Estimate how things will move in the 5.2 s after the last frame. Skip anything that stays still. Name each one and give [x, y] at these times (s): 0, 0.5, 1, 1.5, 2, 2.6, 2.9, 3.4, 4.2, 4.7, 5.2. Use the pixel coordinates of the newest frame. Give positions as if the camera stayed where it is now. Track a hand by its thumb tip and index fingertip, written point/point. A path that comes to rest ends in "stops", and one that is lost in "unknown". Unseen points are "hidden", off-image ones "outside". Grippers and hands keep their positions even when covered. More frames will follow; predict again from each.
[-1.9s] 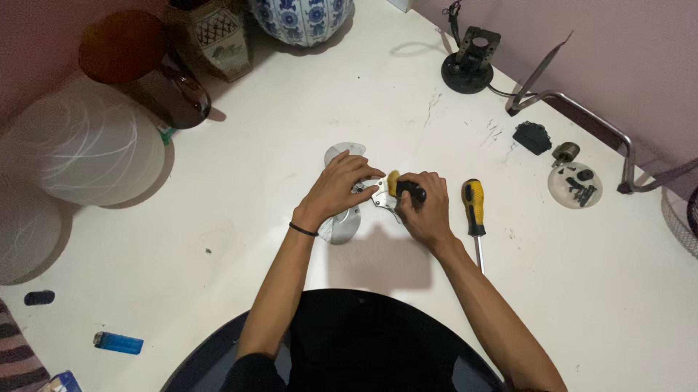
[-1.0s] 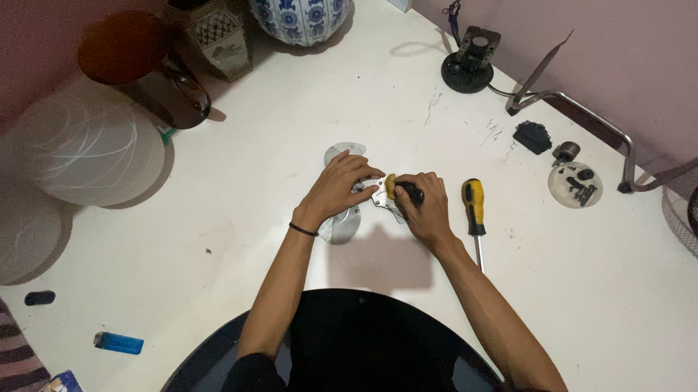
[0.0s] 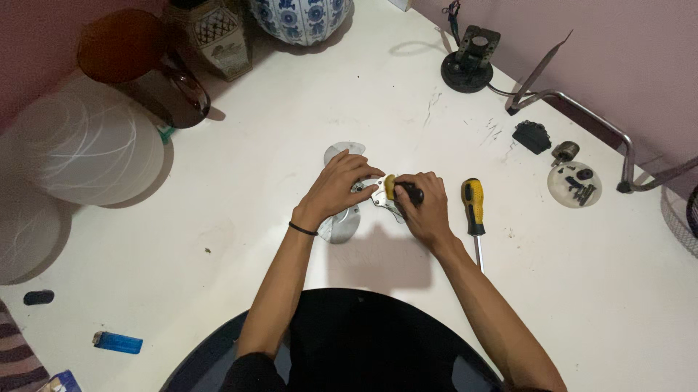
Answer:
small brush with black handle and yellow bristles: [402, 189] [401, 190] [402, 184] [398, 195] [392, 199] [390, 202] [389, 200] [391, 199] [400, 185] [400, 187] [395, 193]
left hand: [378, 190]/[379, 177] [378, 191]/[378, 179] [375, 185]/[380, 177] [372, 185]/[379, 175] [371, 181]/[379, 175] [371, 181]/[379, 177] [370, 181]/[378, 176] [370, 181]/[378, 176] [367, 183]/[378, 176] [365, 182]/[378, 173] [386, 203]/[388, 181]
right hand: [396, 188]/[398, 184] [397, 186]/[397, 182] [404, 185]/[407, 174] [398, 189]/[400, 185] [392, 198]/[394, 191] [386, 201]/[390, 195] [385, 202]/[390, 192] [386, 199]/[390, 191] [400, 189]/[404, 179] [399, 190]/[402, 179] [389, 202]/[392, 187]

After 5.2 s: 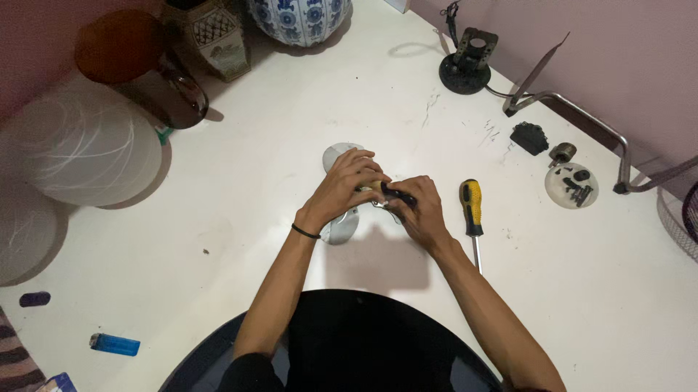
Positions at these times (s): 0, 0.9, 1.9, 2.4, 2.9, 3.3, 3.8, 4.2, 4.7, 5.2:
small brush with black handle and yellow bristles: [395, 194] [393, 195] [393, 193] [396, 191] [398, 190] [398, 190] [398, 190] [400, 190] [402, 188] [408, 188]
left hand: [385, 204]/[387, 182] [380, 196]/[389, 185] [383, 191]/[384, 180] [383, 192]/[384, 184] [382, 187]/[382, 181] [385, 192]/[385, 176] [384, 193]/[383, 187] [386, 195]/[387, 185] [372, 180]/[375, 174] [379, 188]/[376, 178]
right hand: [389, 202]/[392, 187] [383, 204]/[388, 189] [387, 199]/[391, 186] [386, 200]/[390, 185] [389, 196]/[392, 182] [389, 197]/[395, 183] [387, 199]/[391, 185] [391, 194]/[393, 185] [400, 186]/[404, 183] [406, 182]/[409, 180]

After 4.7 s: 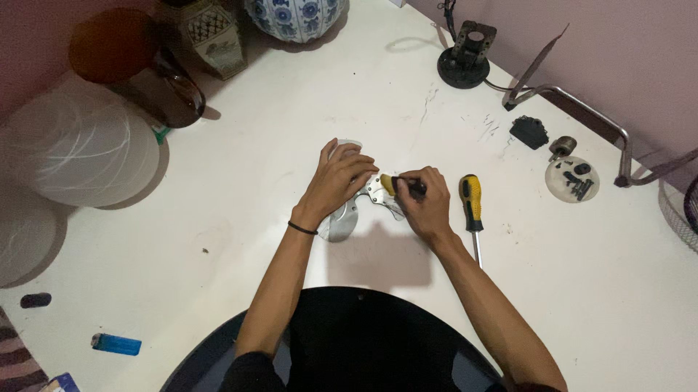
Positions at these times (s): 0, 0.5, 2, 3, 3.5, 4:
small brush with black handle and yellow bristles: [401, 185] [407, 185] [472, 163] [448, 160] [402, 184] [399, 187]
left hand: [371, 177]/[374, 172] [378, 186]/[375, 176] [377, 188]/[379, 175] [378, 189]/[379, 180] [381, 207]/[381, 176] [378, 209]/[381, 175]
right hand: [400, 184]/[403, 180] [405, 179]/[409, 178] [462, 161]/[469, 151] [445, 157]/[449, 148] [398, 183]/[403, 176] [397, 188]/[401, 181]

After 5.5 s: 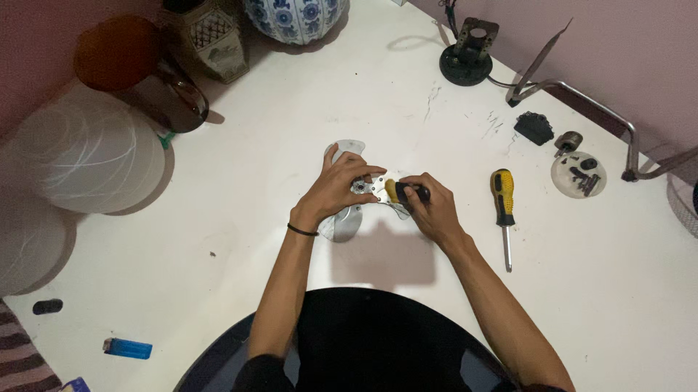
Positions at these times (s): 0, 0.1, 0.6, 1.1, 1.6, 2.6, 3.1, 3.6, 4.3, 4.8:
small brush with black handle and yellow bristles: [405, 192] [406, 191] [401, 190] [403, 187] [403, 183] [397, 193] [390, 202] [383, 191] [422, 173] [399, 181]
left hand: [380, 207]/[386, 176] [379, 206]/[385, 176] [379, 204]/[384, 173] [379, 203]/[383, 176] [378, 186]/[374, 178] [372, 183]/[367, 183] [368, 177]/[370, 175] [367, 176]/[373, 177] [371, 181]/[372, 180] [378, 186]/[378, 175]
right hand: [405, 188]/[404, 183] [406, 187]/[405, 181] [397, 196]/[400, 182] [397, 193]/[400, 179] [402, 189]/[403, 177] [395, 198]/[398, 187] [389, 205]/[389, 195] [380, 195]/[381, 186] [421, 174]/[425, 165] [395, 185]/[399, 174]

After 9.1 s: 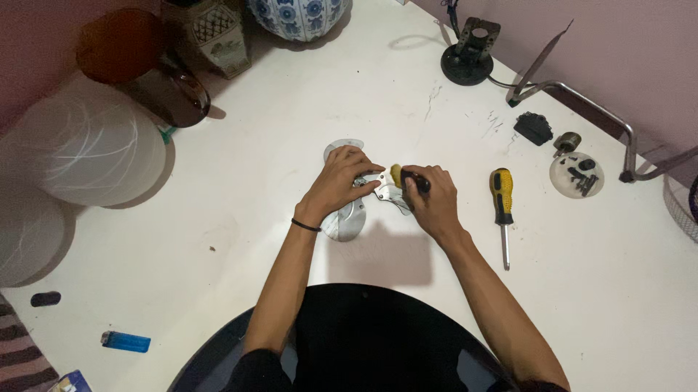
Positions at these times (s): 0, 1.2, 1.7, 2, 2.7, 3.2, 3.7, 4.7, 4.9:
small brush with black handle and yellow bristles: [409, 179] [408, 178] [408, 176] [410, 175] [403, 184] [401, 185] [398, 188] stops
right hand: [405, 180]/[406, 172] [406, 179]/[407, 169] [405, 177]/[406, 168] [407, 177]/[407, 168] [401, 184]/[400, 176] [400, 187]/[399, 179] [393, 190]/[395, 181] [390, 200]/[393, 184] [388, 195]/[391, 181]

